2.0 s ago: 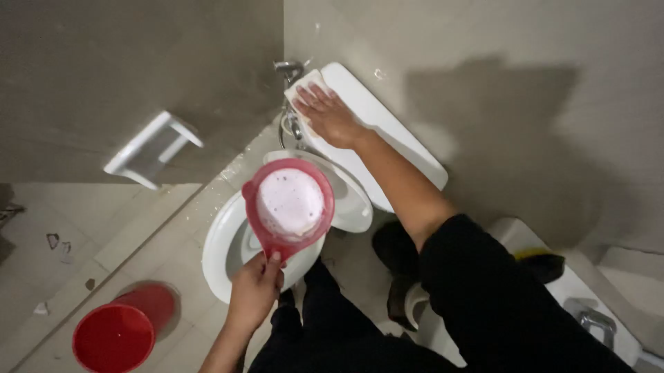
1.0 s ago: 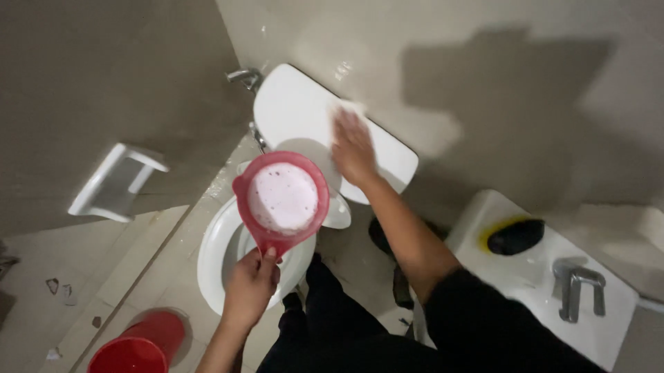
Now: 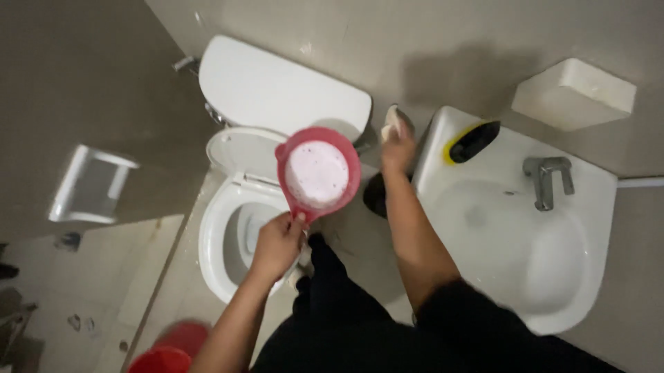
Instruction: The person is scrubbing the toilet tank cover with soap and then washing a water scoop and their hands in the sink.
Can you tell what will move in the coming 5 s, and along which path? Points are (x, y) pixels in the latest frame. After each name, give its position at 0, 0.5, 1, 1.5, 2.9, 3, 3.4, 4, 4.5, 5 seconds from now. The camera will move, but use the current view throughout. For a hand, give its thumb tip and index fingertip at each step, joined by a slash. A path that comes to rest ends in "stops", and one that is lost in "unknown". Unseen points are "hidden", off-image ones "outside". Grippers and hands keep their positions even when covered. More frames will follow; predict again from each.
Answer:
red plastic water scoop: (317, 172) (403, 237) (521, 287) (556, 271) (620, 286) stops
cream cleaning sponge: (391, 124) (369, 203) (442, 247) (489, 238) hidden hidden hidden hidden hidden hidden
chrome faucet lever: (566, 177) (566, 177) (566, 177) (566, 177) (566, 177) (566, 177) (647, 211) outside stops
left hand: (301, 214)/(304, 231) (351, 250)/(337, 260) (435, 286)/(418, 291) (480, 271)/(464, 273) (517, 235)/(509, 230) (509, 231)/(504, 225) (511, 211)/(516, 212) (483, 210)/(493, 209) (488, 211)/(500, 219) (482, 203)/(486, 211)
right hand: (392, 130)/(395, 122) (360, 215)/(365, 181) (437, 238)/(439, 225) (469, 252)/(473, 229) (510, 228)/(511, 219) (526, 217)/(522, 209) (576, 176)/(579, 169) (510, 202)/(507, 203) (492, 241)/(481, 243) (496, 209)/(488, 210)

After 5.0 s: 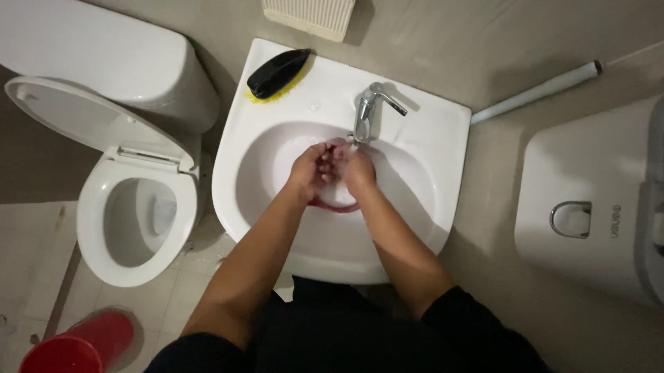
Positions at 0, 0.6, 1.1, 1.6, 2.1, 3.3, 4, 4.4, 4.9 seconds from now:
red plastic water scoop: (337, 182) (337, 182) (337, 182) (337, 182) (337, 182) (337, 182) (337, 182) (337, 182) (363, 194)
cream cleaning sponge: hidden hidden (316, 161) (274, 91) (291, 111) (314, 91) (374, 168) (377, 181) (417, 120)
black scrub brush with yellow bristles: (278, 75) (278, 75) (292, 91) (220, 103) (250, 100) (237, 102) (327, 110) (341, 109) (319, 106)
left hand: (323, 146)/(326, 153) (315, 162)/(311, 149) (283, 104)/(268, 82) (212, 110)/(198, 103) (245, 110)/(232, 101) (233, 114)/(221, 106) (325, 126)/(316, 114) (351, 132)/(341, 101) (375, 170)/(378, 175)
right hand: (341, 150)/(333, 153) (326, 185)/(334, 165) (320, 161)/(323, 140) (264, 113)/(278, 80) (291, 132)/(291, 105) (293, 104)/(310, 80) (366, 179)/(365, 161) (390, 177)/(401, 158) (397, 131)/(400, 113)

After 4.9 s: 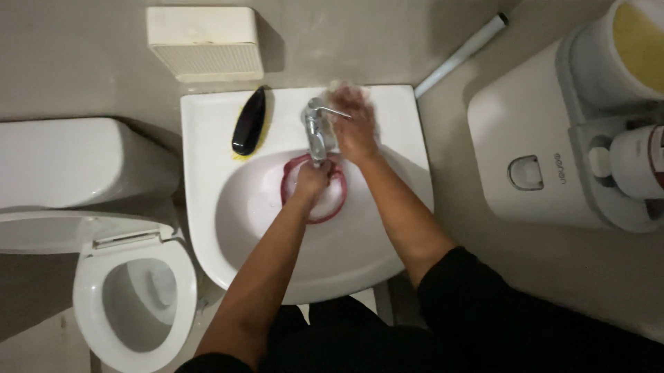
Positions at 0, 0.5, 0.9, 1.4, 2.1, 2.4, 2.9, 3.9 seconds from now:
cream cleaning sponge: (347, 100) (375, 106) (360, 122) (341, 141) (354, 99) (408, 112) (411, 145) (416, 213)
left hand: (328, 162)/(332, 166) (316, 158)/(319, 163) (312, 164)/(313, 161) (298, 183)/(297, 170) (311, 204)/(281, 173) (304, 214)/(275, 179) (289, 230)/(276, 203) (284, 240)/(276, 212)
right hand: (332, 118)/(328, 99) (353, 127)/(360, 103) (307, 168)/(307, 168) (341, 155)/(341, 143) (340, 122)/(348, 93) (400, 113)/(404, 105) (304, 179)/(303, 170) (382, 220)/(397, 196)

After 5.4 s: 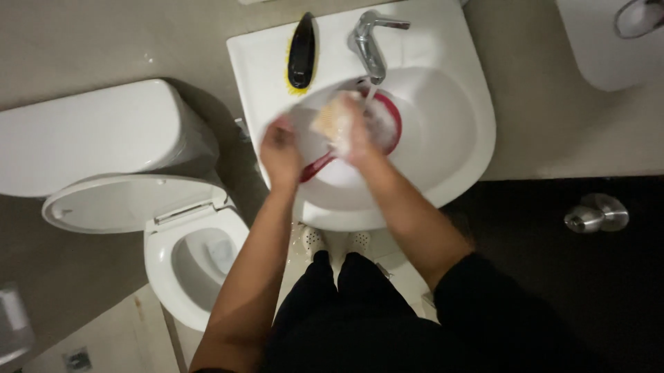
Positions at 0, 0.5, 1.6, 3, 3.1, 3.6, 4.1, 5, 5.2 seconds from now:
cream cleaning sponge: (332, 119) hidden hidden (391, 127) (392, 134) (367, 111) (360, 109) hidden hidden
left hand: (289, 129)/(289, 123) (263, 118)/(258, 106) (355, 140)/(350, 129) (391, 117)/(390, 105) (390, 117)/(388, 104) (370, 117)/(364, 101) (362, 113)/(357, 105) (337, 94)/(341, 92) (336, 95)/(343, 94)
right hand: (347, 98)/(335, 103) (258, 164)/(264, 126) (353, 150)/(353, 115) (389, 116)/(397, 124) (392, 125)/(400, 126) (378, 117)/(375, 114) (365, 106)/(360, 113) (371, 97)/(367, 92) (353, 92)/(348, 95)

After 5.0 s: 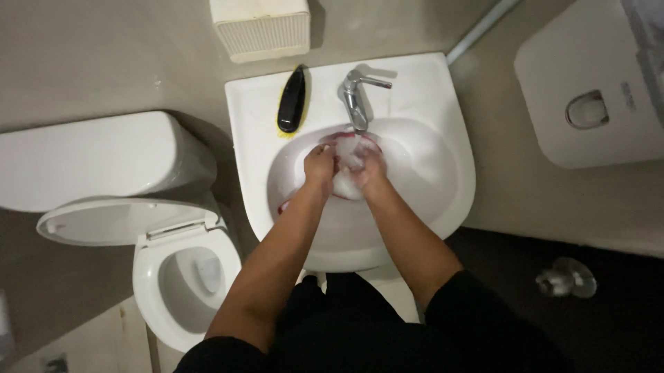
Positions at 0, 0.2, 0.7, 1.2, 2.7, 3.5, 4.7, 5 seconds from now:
cream ribbed soap box lid: (260, 25) (260, 25) (260, 25) (260, 25) outside (204, 1) (169, 10) (169, 10)
left hand: (333, 146)/(337, 144) (332, 146)/(339, 145) (329, 149)/(337, 142) (297, 108)/(299, 108) (238, 41)/(243, 51) outside/(225, 1) (319, 151)/(327, 146) (337, 152)/(344, 155)
right hand: (366, 148)/(362, 143) (348, 146)/(343, 148) (330, 151)/(326, 140) (300, 108)/(298, 102) (230, 44)/(206, 25) (337, 85)/(334, 77) (328, 133)/(324, 130) (320, 168)/(315, 167)

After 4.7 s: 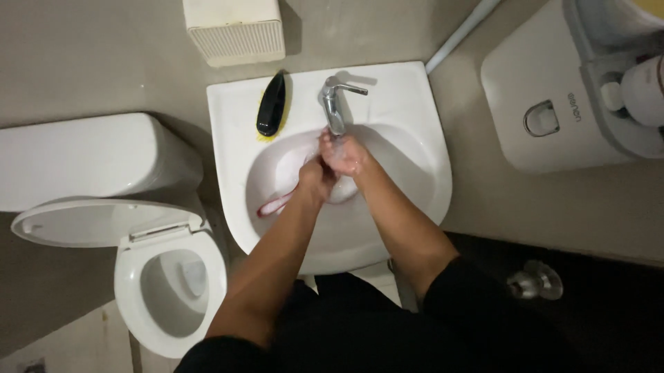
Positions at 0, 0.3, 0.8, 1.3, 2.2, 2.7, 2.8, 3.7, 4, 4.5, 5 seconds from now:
chrome faucet lever: (351, 88) (351, 88) (351, 88) (351, 88) (351, 88) (351, 88) (351, 88) (336, 81) (342, 85) stops
left hand: (321, 153)/(329, 148) (339, 154)/(346, 157) (304, 170)/(304, 166) (307, 157)/(316, 157) (318, 144)/(323, 143) (315, 132)/(326, 133) (316, 132)/(326, 133) (324, 138)/(324, 133) (310, 135)/(322, 127) (307, 132)/(318, 127) (322, 128)/(335, 128)
right hand: (331, 135)/(327, 132) (326, 170)/(321, 170) (327, 154)/(319, 152) (320, 156)/(317, 160) (359, 107)/(356, 111) (334, 139)/(325, 135) (336, 136)/(327, 133) (345, 76)/(340, 75) (338, 132)/(327, 133) (333, 135)/(326, 133) (341, 137)/(333, 140)

